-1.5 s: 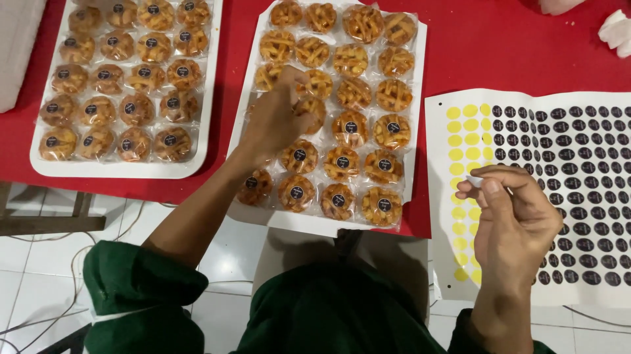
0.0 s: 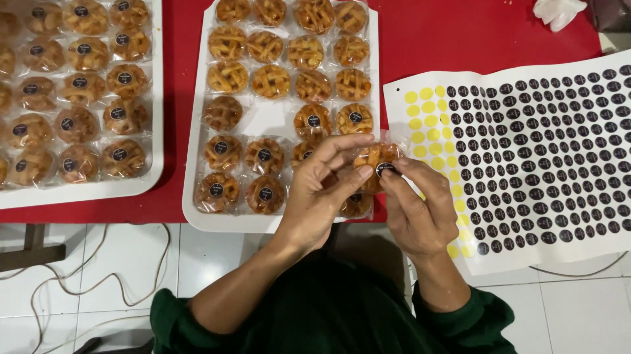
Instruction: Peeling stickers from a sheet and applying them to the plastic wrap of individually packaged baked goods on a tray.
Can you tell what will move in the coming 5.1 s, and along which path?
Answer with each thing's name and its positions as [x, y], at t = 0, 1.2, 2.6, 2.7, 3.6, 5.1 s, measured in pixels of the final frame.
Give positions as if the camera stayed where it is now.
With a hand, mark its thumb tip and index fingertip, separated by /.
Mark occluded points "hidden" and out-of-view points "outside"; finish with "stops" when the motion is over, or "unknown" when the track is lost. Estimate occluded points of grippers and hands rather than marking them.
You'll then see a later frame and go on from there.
wrapped lattice mini pie: [378, 164] [359, 150] [268, 120] stops
white sheet of round stickers: [527, 162] [527, 162] [527, 162] [527, 162] [570, 155] [562, 155]
round black sticker: [385, 170] [362, 150] [274, 119] [269, 117] stops
round black sticker: [483, 249] [483, 249] [483, 249] [483, 249] [483, 249] [498, 212]
left hand: [371, 171]/[372, 140] [354, 159]/[351, 129] [342, 124]/[337, 100] [371, 141]/[375, 117] [466, 248]/[471, 254] [474, 228]/[479, 209]
right hand: [384, 180]/[388, 173] [362, 203]/[361, 148] [508, 150]/[532, 129] [515, 153]/[536, 132] [497, 205]/[490, 185] [481, 224]/[485, 216]

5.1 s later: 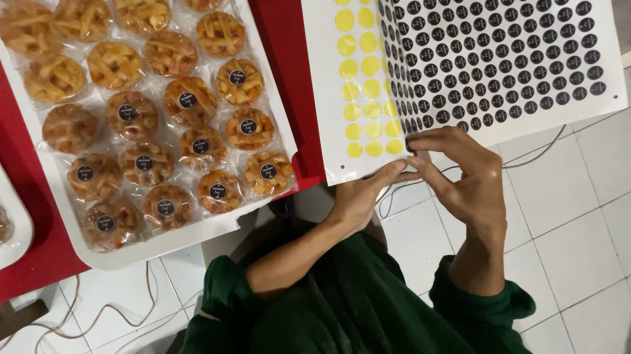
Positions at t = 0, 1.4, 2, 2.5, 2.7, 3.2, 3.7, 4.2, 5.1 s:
wrapped lattice mini pie: [69, 128] [69, 128] [69, 128] [69, 128] [74, 120] [63, 119] [140, 156] [231, 148] [231, 152]
white sheet of round stickers: [458, 54] [453, 48] [312, 74] stops
round black sticker: [411, 144] [409, 135] [405, 130] [394, 122] [385, 114] [349, 118] [266, 147] [249, 149] [246, 152]
left hand: [404, 161]/[405, 137] [403, 158]/[407, 159] [337, 259]/[361, 239] [54, 110]/[43, 104] [98, 117]/[69, 137] [96, 116]/[34, 95] [177, 171]/[149, 125] [250, 169]/[229, 117] [252, 174]/[225, 123]
right hand: [409, 155]/[408, 146] [413, 133]/[414, 134] [425, 106]/[426, 108] [420, 108]/[409, 119] [409, 101]/[409, 105] [365, 110]/[371, 113] [286, 146]/[292, 144] [261, 154]/[261, 152] [265, 162]/[257, 156]

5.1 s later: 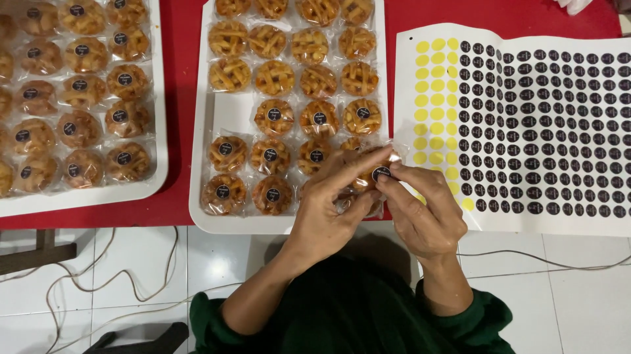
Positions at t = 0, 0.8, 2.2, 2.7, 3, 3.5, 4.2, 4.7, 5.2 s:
wrapped lattice mini pie: [373, 170] [369, 171] [233, 116] stops
white sheet of round stickers: [527, 133] [527, 133] [527, 133] [527, 133] [527, 133] [527, 133] [601, 143] [599, 142] [584, 142]
round black sticker: [381, 174] [373, 174] hidden [230, 112] stops
round black sticker: [466, 189] [466, 189] [466, 189] [466, 189] [466, 189] [466, 189] [490, 186] [495, 192] [498, 193]
left hand: [371, 193]/[385, 148] [380, 191]/[379, 149] [243, 111]/[245, 111] [291, 137]/[281, 106] [309, 144]/[298, 103] [427, 271]/[434, 244] [474, 224]/[461, 212] [481, 212]/[473, 204] [474, 216]/[468, 213]
right hand: [387, 187]/[385, 180] [385, 208]/[377, 170] [448, 166]/[463, 137] [457, 166]/[473, 141] [473, 170]/[494, 145] [502, 192]/[509, 173] [492, 197]/[498, 188] [489, 197]/[498, 191] [497, 196]/[501, 198]

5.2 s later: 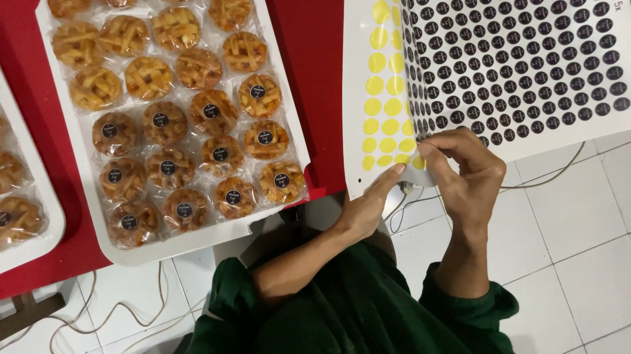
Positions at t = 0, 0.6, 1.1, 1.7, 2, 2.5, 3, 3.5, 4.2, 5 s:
wrapped golden lattice mini pie: [96, 88] [96, 88] [109, 81] [89, 84] [30, 85] [272, 145] [301, 148] [299, 150] [294, 158] [284, 157]
white sheet of round stickers: [485, 64] [431, 68] stops
round black sticker: [421, 141] [426, 120] [408, 122] [392, 122] [379, 123] [323, 151] [308, 152] [306, 155] [302, 160] [284, 161]
left hand: [407, 169]/[404, 166] [344, 269]/[367, 248] [102, 84]/[81, 81] [94, 79]/[40, 36] [35, 88]/outside [282, 162]/[265, 116] [294, 178]/[299, 124] [294, 183]/[303, 123] [299, 183]/[302, 131] [289, 167]/[286, 129]
right hand: [419, 144]/[423, 146] [436, 116]/[436, 119] [419, 115]/[419, 116] [401, 121]/[402, 118] [388, 125]/[389, 121] [327, 155]/[331, 156] [318, 158]/[313, 159] [319, 161]/[312, 161] [310, 168]/[306, 166] [310, 189]/[304, 134]

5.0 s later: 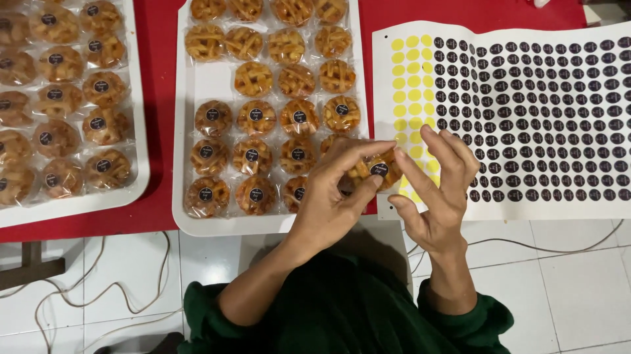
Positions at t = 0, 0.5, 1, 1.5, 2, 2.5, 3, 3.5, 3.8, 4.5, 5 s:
wrapped golden lattice mini pie: [375, 168] [281, 114] [211, 80] [205, 81] stops
white sheet of round stickers: [508, 121] [508, 121] [508, 121] [508, 121] [508, 121] [525, 133] [544, 127] [547, 128] [552, 127] [561, 128] [569, 126]
round black sticker: [379, 170] [288, 116] [216, 77] [210, 77] [204, 77] stops
round black sticker: [443, 179] [443, 179] [443, 179] [443, 179] [443, 179] [443, 179] [458, 175] [473, 171] [477, 173] [480, 175] [485, 175]
left hand: [377, 177]/[391, 144] [283, 103]/[286, 72] [211, 64]/[205, 56] [190, 74]/[195, 50] [405, 258]/[409, 227] [447, 241]/[453, 195] [448, 197]/[451, 184] [466, 179]/[455, 154] [473, 181]/[460, 160] [469, 188]/[463, 179] [478, 181]/[479, 174]
right hand: [394, 199]/[398, 153] [408, 192]/[414, 158] [431, 174]/[445, 151] [495, 163]/[511, 142] [479, 174]/[491, 154] [483, 177]/[492, 155] [469, 178]/[486, 155] [474, 178]/[485, 165] [478, 177]/[487, 169] [482, 177]/[492, 168] [490, 175]/[491, 174]

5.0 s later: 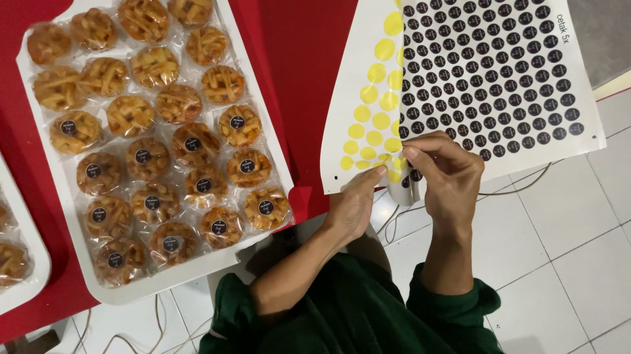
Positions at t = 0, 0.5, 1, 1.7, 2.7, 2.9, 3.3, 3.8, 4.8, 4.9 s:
wrapped golden lattice mini pie: [130, 115] [130, 115] [130, 115] [139, 104] [268, 174] [276, 174] [276, 177] [270, 184] [257, 184] [253, 187]
white sheet of round stickers: [454, 86] [380, 100] stops
round black sticker: [406, 145] [397, 138] [381, 130] [387, 124] [299, 168] [302, 169] [297, 172] [294, 178] [274, 176] [270, 178]
left hand: [391, 159]/[394, 149] [379, 187]/[403, 210] [129, 117]/[147, 117] [162, 108]/[118, 95] [277, 195]/[258, 140] [288, 194]/[271, 139] [292, 199]/[272, 142] [286, 207]/[270, 151] [263, 190]/[251, 145] [258, 189]/[250, 151]
right hand: [404, 147]/[405, 147] [403, 130]/[400, 134] [384, 133]/[381, 133] [389, 125]/[390, 123] [296, 178]/[297, 177] [299, 180]/[299, 179] [298, 186]/[295, 182] [293, 195]/[287, 186] [289, 210]/[262, 168] [291, 206]/[270, 149]

